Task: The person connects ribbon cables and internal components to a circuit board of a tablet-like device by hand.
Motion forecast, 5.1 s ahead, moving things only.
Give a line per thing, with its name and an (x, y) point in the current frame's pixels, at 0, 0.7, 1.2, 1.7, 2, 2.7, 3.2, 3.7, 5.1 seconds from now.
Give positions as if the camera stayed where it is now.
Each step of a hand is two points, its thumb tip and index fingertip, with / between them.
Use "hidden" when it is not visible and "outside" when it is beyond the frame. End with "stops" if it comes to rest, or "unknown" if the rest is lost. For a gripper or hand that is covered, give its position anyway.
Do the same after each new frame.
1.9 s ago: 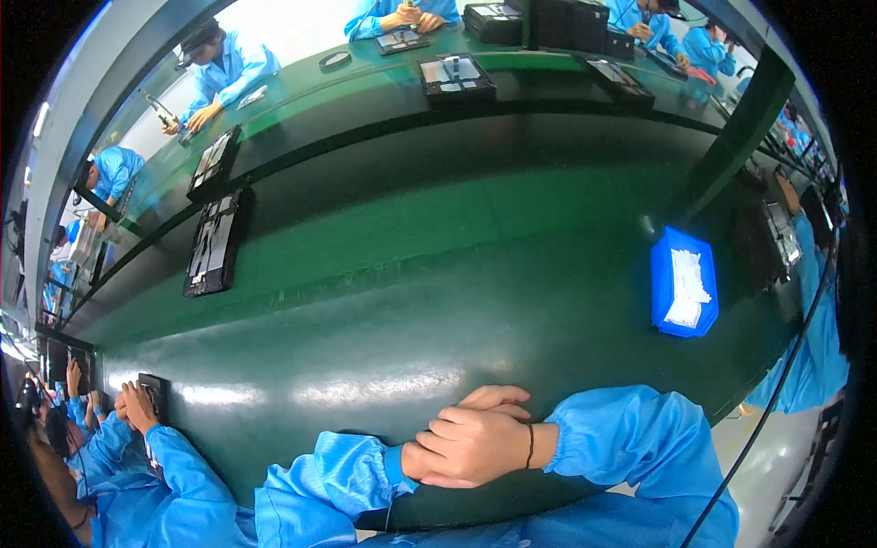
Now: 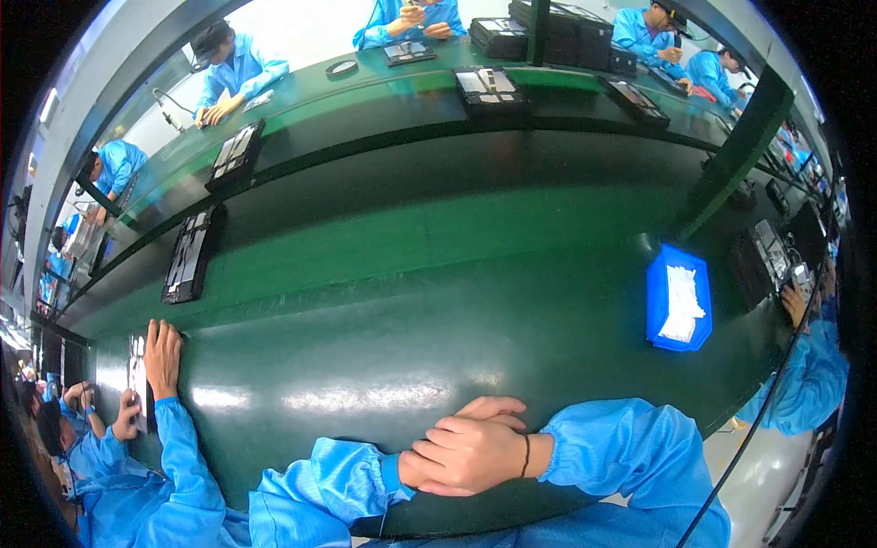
left hand: (501, 414)/(507, 408) (504, 436)/(527, 432) (498, 429)/(525, 411) (492, 430)/(519, 415) (493, 431)/(519, 418) (489, 406)/(505, 411) (491, 435)/(521, 415) (492, 433)/(503, 412) (478, 405)/(494, 414)

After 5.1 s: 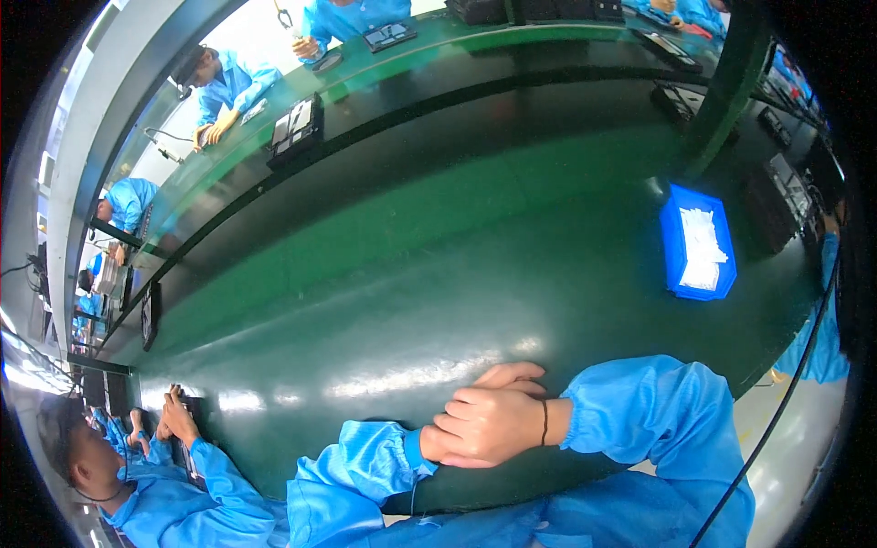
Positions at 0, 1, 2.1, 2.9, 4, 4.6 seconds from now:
left hand: (508, 374)/(525, 381) (515, 380)/(538, 386) (514, 369)/(530, 371) (519, 378)/(539, 387) (523, 397)/(543, 379) (519, 400)/(549, 382)

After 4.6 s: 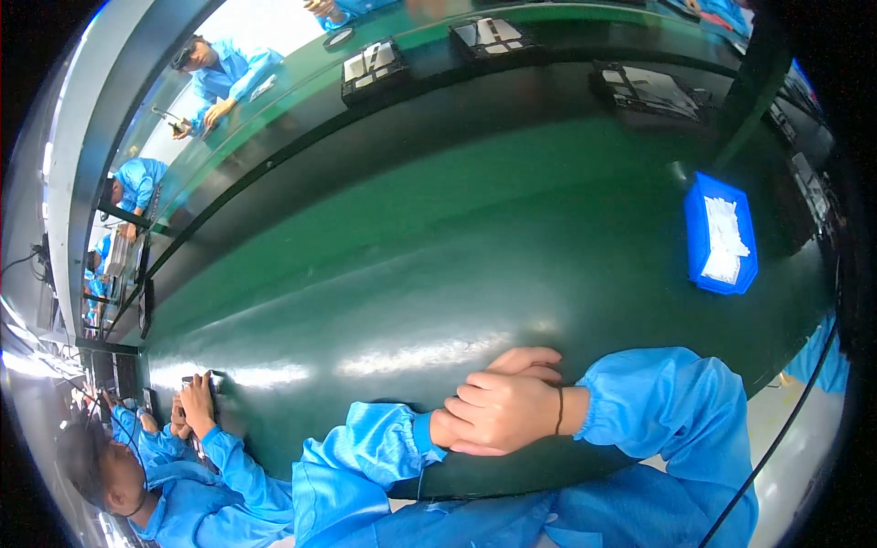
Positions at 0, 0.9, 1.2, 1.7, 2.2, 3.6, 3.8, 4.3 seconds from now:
open tablet assembly with ribbon cables: (650, 92) (619, 93) (611, 96) (639, 125) (591, 76) (507, 318) (509, 321) (515, 347)
left hand: (537, 385)/(566, 367) (557, 402)/(571, 389) (554, 404)/(569, 391) (550, 398)/(563, 386) (549, 380)/(563, 366) (485, 419)/(500, 418) (483, 424)/(503, 422) (513, 357)/(507, 349)
right hand: (455, 442)/(457, 416) (604, 61)/(600, 51) (613, 85)/(609, 74) (622, 92)/(607, 82) (613, 44)/(595, 36) (527, 401)/(521, 381) (522, 407)/(529, 398) (755, 214)/(762, 195)

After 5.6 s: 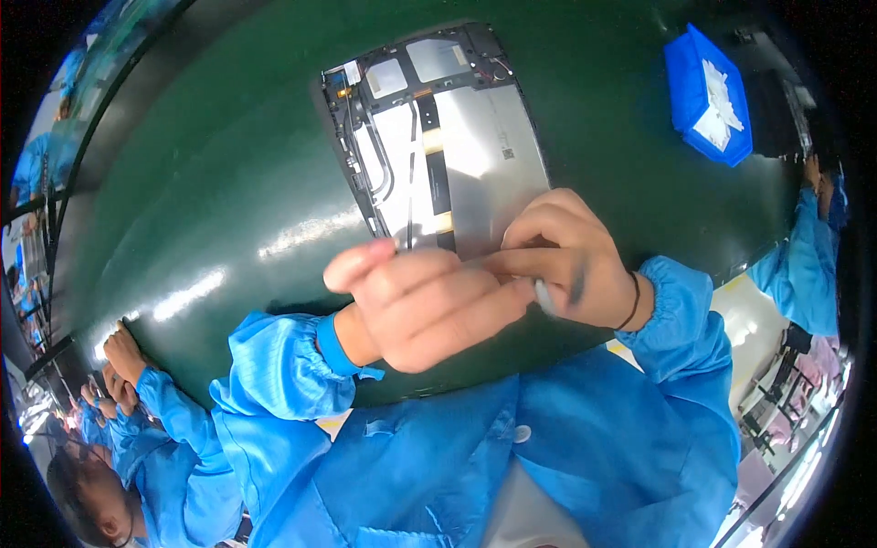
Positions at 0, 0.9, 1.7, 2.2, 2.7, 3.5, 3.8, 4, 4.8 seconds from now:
open tablet assembly with ribbon cables: (432, 151) (446, 162) (466, 164) (481, 174) (474, 197) (489, 242) (481, 246) (468, 249) (481, 242)
left hand: (485, 304)/(507, 290) (481, 318)/(508, 321) (485, 350)/(510, 348) (476, 206)/(488, 201) (474, 202)/(488, 195) (464, 194)/(490, 187) (454, 187)/(467, 180) (447, 184)/(460, 177) (458, 196)/(477, 182)
right hand: (520, 280)/(500, 266) (522, 250)/(529, 241) (529, 233)/(527, 227) (716, 121)/(716, 106) (536, 296)/(526, 277) (540, 277)/(521, 263) (538, 274)/(518, 260) (528, 274)/(508, 263) (538, 273)/(521, 262)

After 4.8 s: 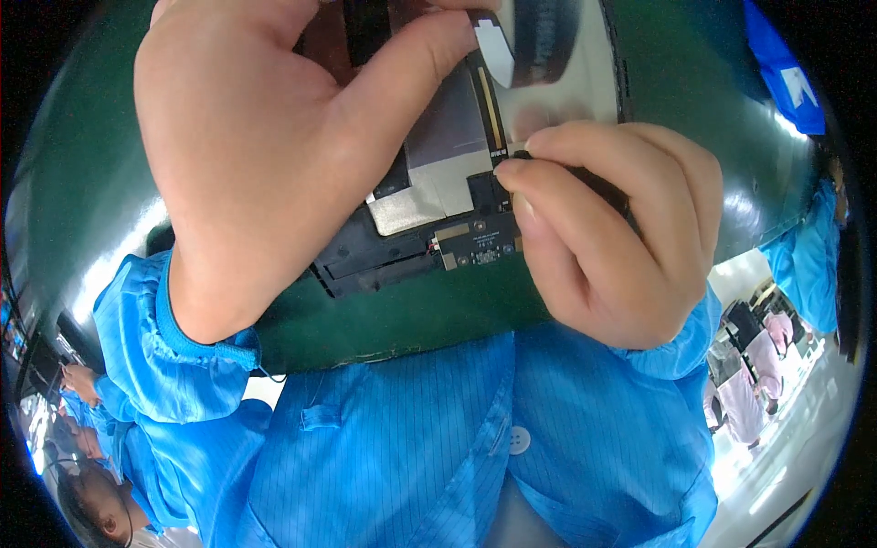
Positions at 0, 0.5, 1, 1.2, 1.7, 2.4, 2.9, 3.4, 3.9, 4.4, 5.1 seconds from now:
open tablet assembly with ribbon cables: (449, 126) (462, 128) (458, 25) outside outside hidden hidden hidden hidden hidden hidden
left hand: (400, 36)/(442, 10) (415, 47)/(469, 17) unknown
right hand: (547, 188)/(526, 168) (543, 200)/(527, 178) (470, 237)/(507, 66) (491, 264)/(516, 117) (536, 82)/outside unknown

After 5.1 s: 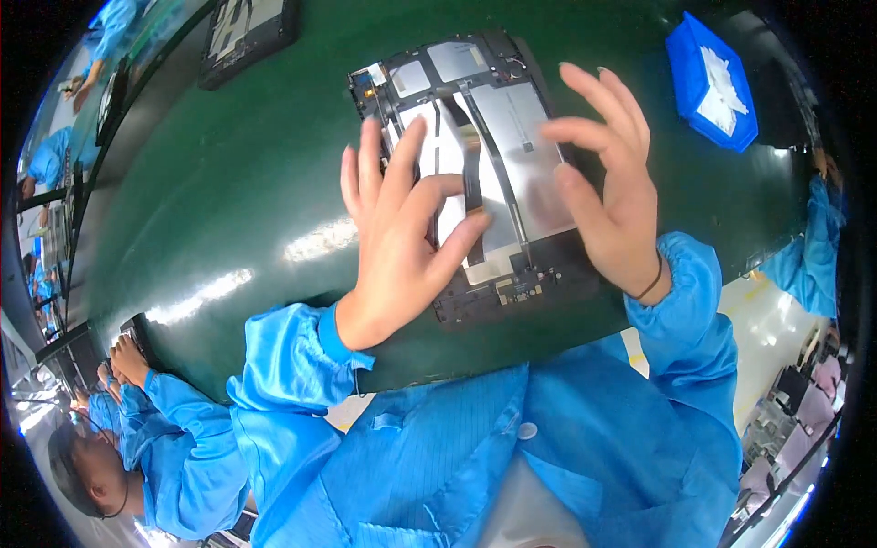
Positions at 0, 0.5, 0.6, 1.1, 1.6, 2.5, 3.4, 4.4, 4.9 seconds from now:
open tablet assembly with ribbon cables: (469, 175) (461, 163) (459, 165) (452, 170) (471, 183) (489, 209) (446, 216) (427, 184) (425, 189)
left hand: (472, 219)/(463, 190) (456, 294)/(473, 294) (458, 294)/(474, 295) (462, 297)/(488, 299) (464, 180)/(453, 176) (461, 189)/(448, 176) (393, 187)/(388, 152) (455, 272)/(458, 265) (438, 269)/(438, 276)
right hand: (568, 171)/(548, 132) (488, 280)/(491, 261) (489, 278)/(495, 260) (515, 202)/(513, 194) (711, 76)/(726, 49) (524, 310)/(516, 278) (504, 202)/(500, 194) (484, 254)/(472, 244) (516, 117)/(513, 116)

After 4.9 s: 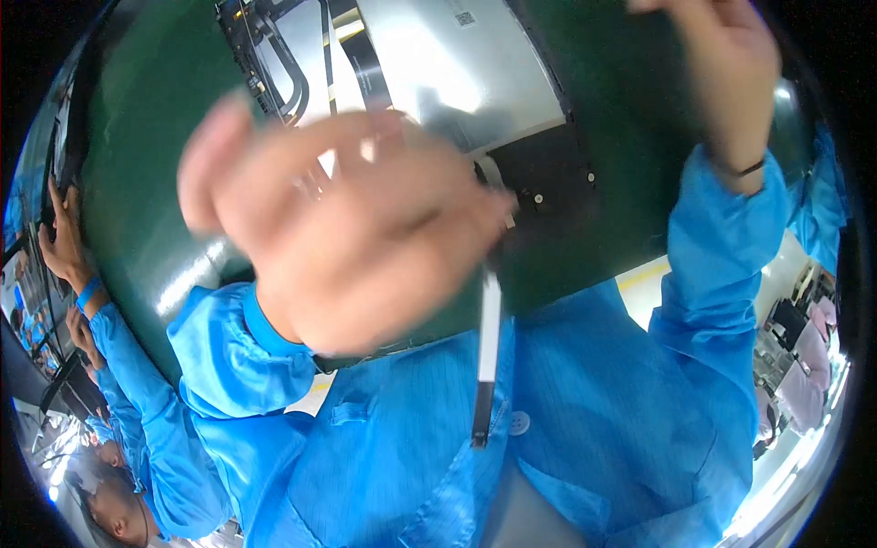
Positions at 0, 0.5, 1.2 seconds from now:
open tablet assembly with ribbon cables: (418, 89) (506, 128) (506, 139)
left hand: (463, 190)/(472, 200) (491, 65)/(474, 59) (483, 70)/(459, 64)

